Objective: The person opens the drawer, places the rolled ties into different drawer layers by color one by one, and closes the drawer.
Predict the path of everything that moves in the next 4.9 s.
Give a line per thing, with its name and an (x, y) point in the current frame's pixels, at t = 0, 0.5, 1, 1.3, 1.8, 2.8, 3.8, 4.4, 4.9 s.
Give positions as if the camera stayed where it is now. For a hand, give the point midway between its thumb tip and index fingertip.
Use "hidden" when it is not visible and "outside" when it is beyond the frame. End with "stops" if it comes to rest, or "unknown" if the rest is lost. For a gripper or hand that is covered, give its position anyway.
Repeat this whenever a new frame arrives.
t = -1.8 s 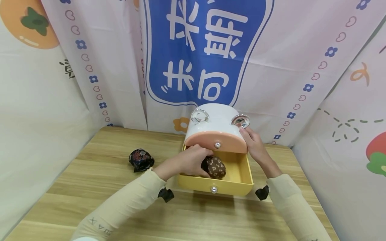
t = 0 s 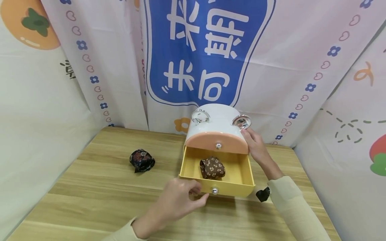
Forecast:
yellow drawer: (217, 180) (217, 180) (216, 181) (216, 180) (216, 178) (216, 170) (216, 163) (216, 160) (216, 158)
left hand: (200, 194) (204, 197) (206, 195) (207, 194) (207, 191) (206, 181) (207, 169) (207, 166) (205, 165)

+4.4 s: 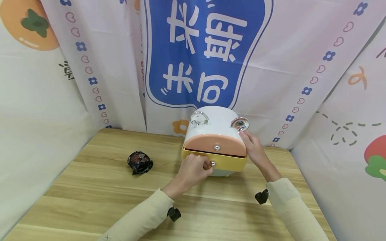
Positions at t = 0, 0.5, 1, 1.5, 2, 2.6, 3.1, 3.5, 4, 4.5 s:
left hand: (205, 167) (204, 166) (202, 169) (201, 178) (200, 179) (202, 177) (203, 176) (204, 176) (204, 180) (203, 185)

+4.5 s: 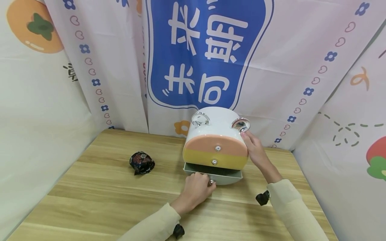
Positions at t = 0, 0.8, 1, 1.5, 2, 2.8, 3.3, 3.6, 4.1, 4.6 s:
gray-green drawer: (213, 177) (213, 181) (213, 182) (213, 185) stops
left hand: (205, 185) (204, 193) (204, 196) (204, 201) (203, 204) (203, 210) (177, 193) (153, 170) (135, 158) (135, 164)

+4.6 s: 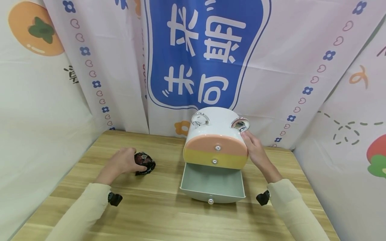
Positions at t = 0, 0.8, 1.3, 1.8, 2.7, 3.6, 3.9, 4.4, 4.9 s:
rolled black and red floral tie: (144, 163) (144, 164) (146, 164) (150, 163) (178, 164) (200, 167) (203, 172) (206, 177) (209, 179)
left hand: (136, 165) (136, 162) (138, 161) (142, 159) (172, 165) (191, 169) (192, 174) (197, 178) (201, 181)

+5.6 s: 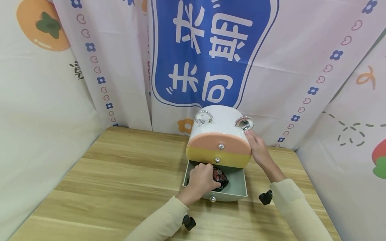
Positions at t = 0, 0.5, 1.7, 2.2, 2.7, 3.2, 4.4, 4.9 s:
gray-green drawer: (215, 189) (215, 189) (215, 189) (215, 189) (215, 189) (217, 186) (216, 176) (216, 173)
left hand: (210, 181) (207, 183) (201, 199) (203, 205) (207, 203) (210, 199) (209, 184) (209, 180)

